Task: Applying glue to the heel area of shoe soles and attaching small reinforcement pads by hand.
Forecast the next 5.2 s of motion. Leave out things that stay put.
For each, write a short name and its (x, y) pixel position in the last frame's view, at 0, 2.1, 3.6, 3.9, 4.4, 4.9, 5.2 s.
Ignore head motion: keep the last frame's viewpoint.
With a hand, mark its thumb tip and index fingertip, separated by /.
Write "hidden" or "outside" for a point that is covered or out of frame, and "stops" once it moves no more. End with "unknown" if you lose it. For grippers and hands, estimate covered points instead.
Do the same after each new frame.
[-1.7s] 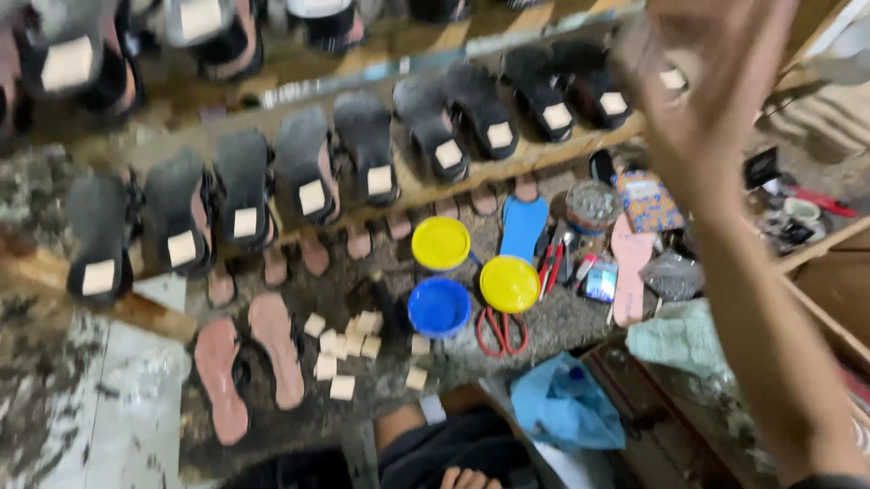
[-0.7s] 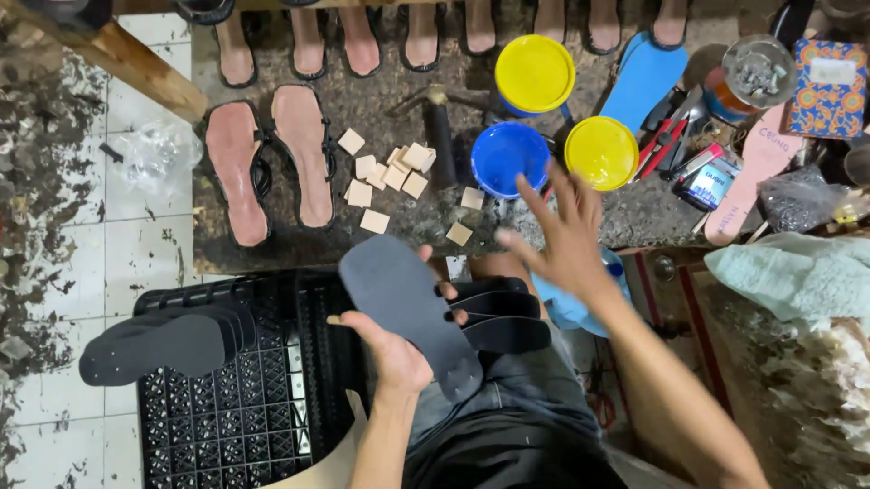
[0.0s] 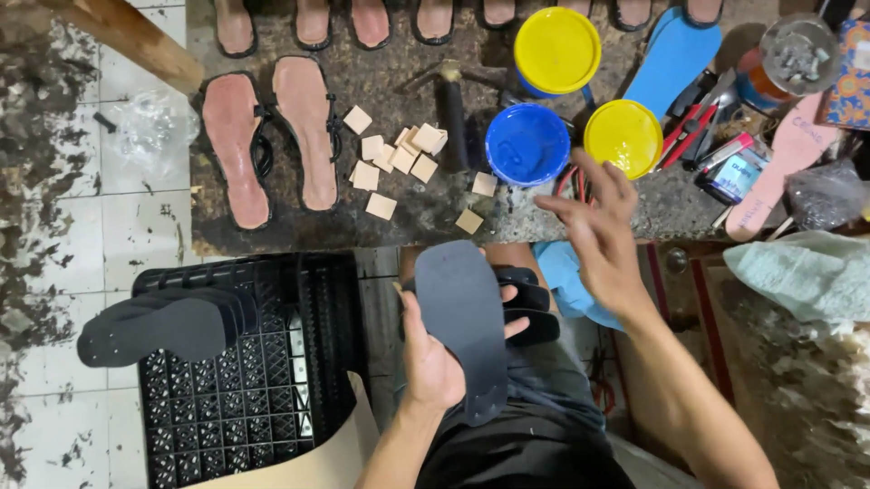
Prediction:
black shoe sole: (465, 326) (506, 341) (491, 370) (494, 376) (481, 356) (448, 338) (466, 322)
left hand: (407, 299)/(460, 265) (500, 415)/(501, 290) (453, 408)/(499, 305) (453, 415)/(497, 310) (430, 366)/(480, 305) (432, 331)/(447, 304) (434, 332)/(457, 280)
right hand: (570, 217)/(538, 203) (530, 307)/(567, 228) (503, 449)/(468, 337) (545, 364)/(519, 252) (542, 300)/(532, 224) (528, 187)/(547, 143) (566, 295)/(513, 259)

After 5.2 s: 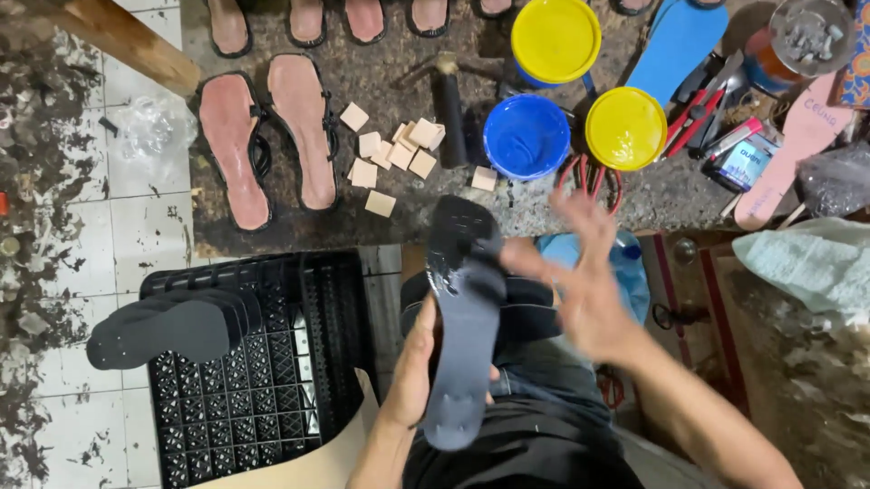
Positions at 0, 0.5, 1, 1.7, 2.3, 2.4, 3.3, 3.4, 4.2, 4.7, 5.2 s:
black shoe sole: (462, 321) (483, 364) (453, 308) (497, 330) (474, 284) (484, 284) (482, 263) (486, 274) (493, 265) (496, 272) (478, 294)
left hand: (428, 332)/(453, 278) (427, 409)/(492, 312) (372, 343)/(436, 279) (403, 387)/(486, 320) (370, 365)/(460, 299) (375, 373)/(468, 311) (363, 355)/(469, 281) (362, 352)/(469, 281) (356, 332)/(475, 269) (364, 308)/(481, 263) (391, 304)/(459, 300)
right hand: (561, 292)/(507, 256) (507, 415)/(477, 290) (486, 481)/(453, 365) (510, 405)/(482, 305) (488, 474)/(473, 360) (497, 446)/(488, 318) (495, 477)/(469, 387) (499, 484)/(474, 380) outside/(465, 376) outside/(452, 398) (552, 272)/(592, 195)

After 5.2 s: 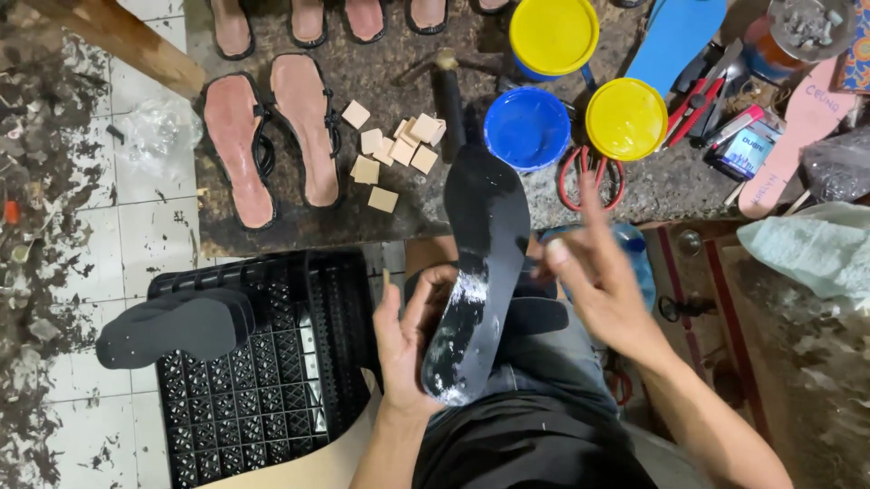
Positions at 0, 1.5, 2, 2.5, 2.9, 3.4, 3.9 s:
black shoe sole: (478, 274) (472, 356) (468, 369) (465, 367) (464, 356) (470, 359) (450, 336)
left hand: (392, 286)/(460, 280) (440, 295)/(470, 257) (440, 298)/(475, 260) (436, 293)/(474, 258) (431, 277)/(469, 244) (438, 285)/(449, 262) (427, 279)/(460, 267)
right hand: (552, 251)/(590, 172) (498, 402)/(479, 281) (506, 373)/(489, 255) (523, 375)/(502, 265) (515, 409)/(493, 312) (483, 428)/(460, 331) (504, 199)/(519, 138)

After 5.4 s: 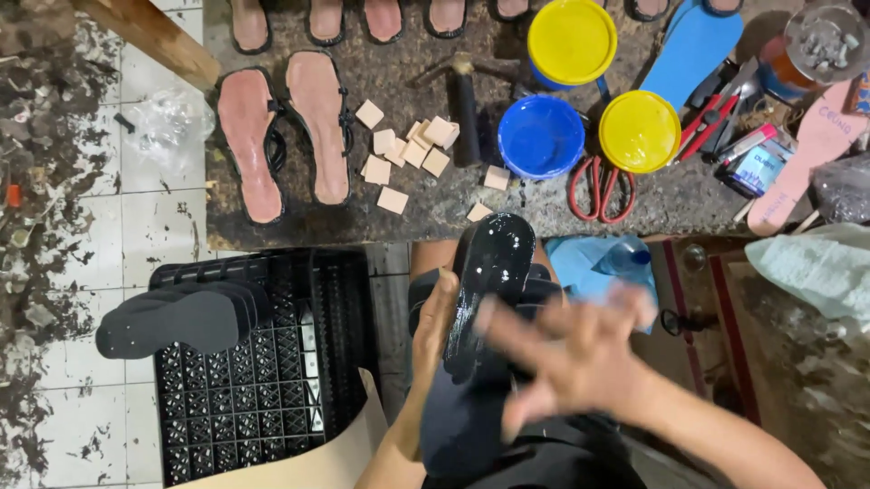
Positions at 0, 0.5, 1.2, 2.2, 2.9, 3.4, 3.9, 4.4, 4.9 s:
black shoe sole: (476, 346) (468, 353) (416, 333) (452, 355) (456, 335) (459, 330) (468, 339) (462, 305) (470, 287)
small beige square pad: (478, 212) (478, 212) (475, 207) (483, 281) (479, 263) (481, 256) (491, 265) (462, 226) (480, 201)
left hand: (448, 274)/(481, 251) (471, 320)/(452, 272) (389, 277)/(426, 261) (445, 291)/(471, 259) (440, 273)/(483, 268) (439, 268)/(479, 256) (441, 269)/(477, 248) (431, 275)/(473, 248) (432, 276)/(468, 239)
right hand: (496, 431)/(486, 319) (495, 362)/(473, 266) (495, 214)/(468, 176) (494, 292)/(524, 184) (520, 183)/(536, 116) (564, 210)/(532, 197) (504, 324)/(487, 255) (517, 163)/(534, 123) (528, 356)/(481, 271)

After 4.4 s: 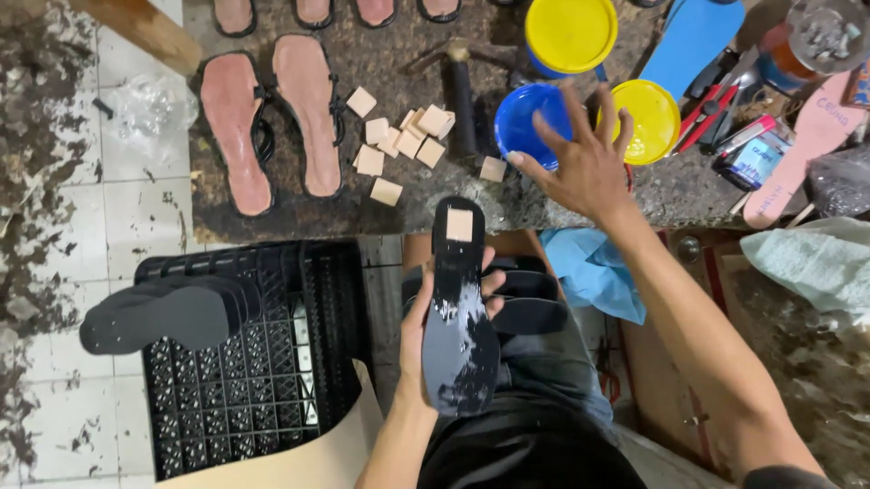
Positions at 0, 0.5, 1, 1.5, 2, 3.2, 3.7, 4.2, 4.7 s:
black shoe sole: (459, 307) (468, 289) (483, 305) (485, 295) (480, 284) (458, 269) (454, 294) (468, 318) (470, 360)
small beige square pad: (459, 225) (478, 202) (502, 210) (503, 200) (494, 186) (466, 171) (477, 192) (507, 222) (585, 331)
left hand: (428, 277)/(471, 248) (429, 278)/(466, 240) (451, 292)/(495, 254) (455, 283)/(488, 236) (449, 268)/(484, 220) (422, 235)/(482, 208) (416, 276)/(473, 246) (439, 298)/(489, 277) (412, 268)/(502, 298)
right hand: (516, 160)/(534, 118) (527, 363)/(480, 273) (491, 415)/(476, 281) (492, 438)/(467, 309) (488, 478)/(448, 359) (536, 463)/(488, 333) (467, 434)/(461, 314) (487, 377)/(497, 275) (595, 363)/(618, 242)

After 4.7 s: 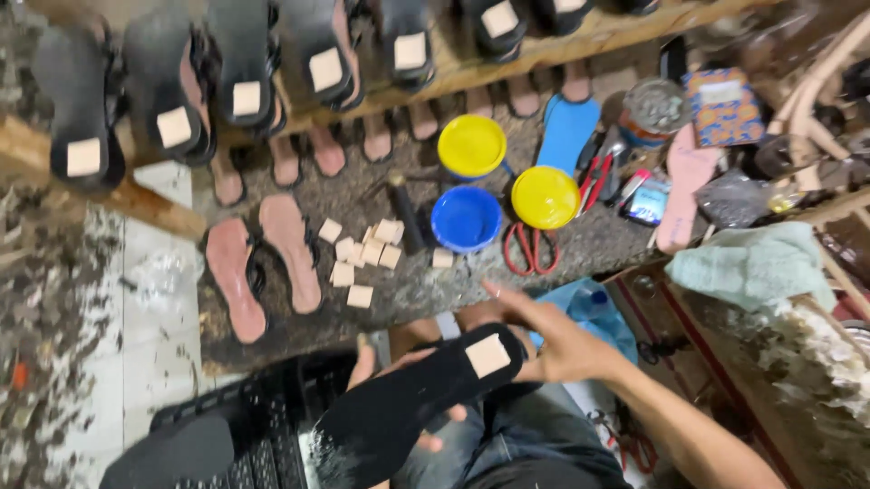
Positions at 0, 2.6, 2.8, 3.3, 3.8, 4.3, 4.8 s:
black shoe sole: hidden (496, 392) (498, 391) (436, 382) (430, 364) (434, 365) (447, 381)
left hand: (365, 343)/(439, 351) (498, 406)/(474, 413) (505, 401)/(493, 410) (394, 354)/(460, 344) (379, 337)/(444, 314) (400, 382)/(429, 338) (410, 391)/(447, 349)
right hand: (496, 376)/(482, 284) (505, 347)/(513, 280) (506, 325)/(512, 267) (447, 253)/(445, 208) (481, 252)/(465, 254) (444, 425)/(429, 330) (447, 395)/(424, 319)

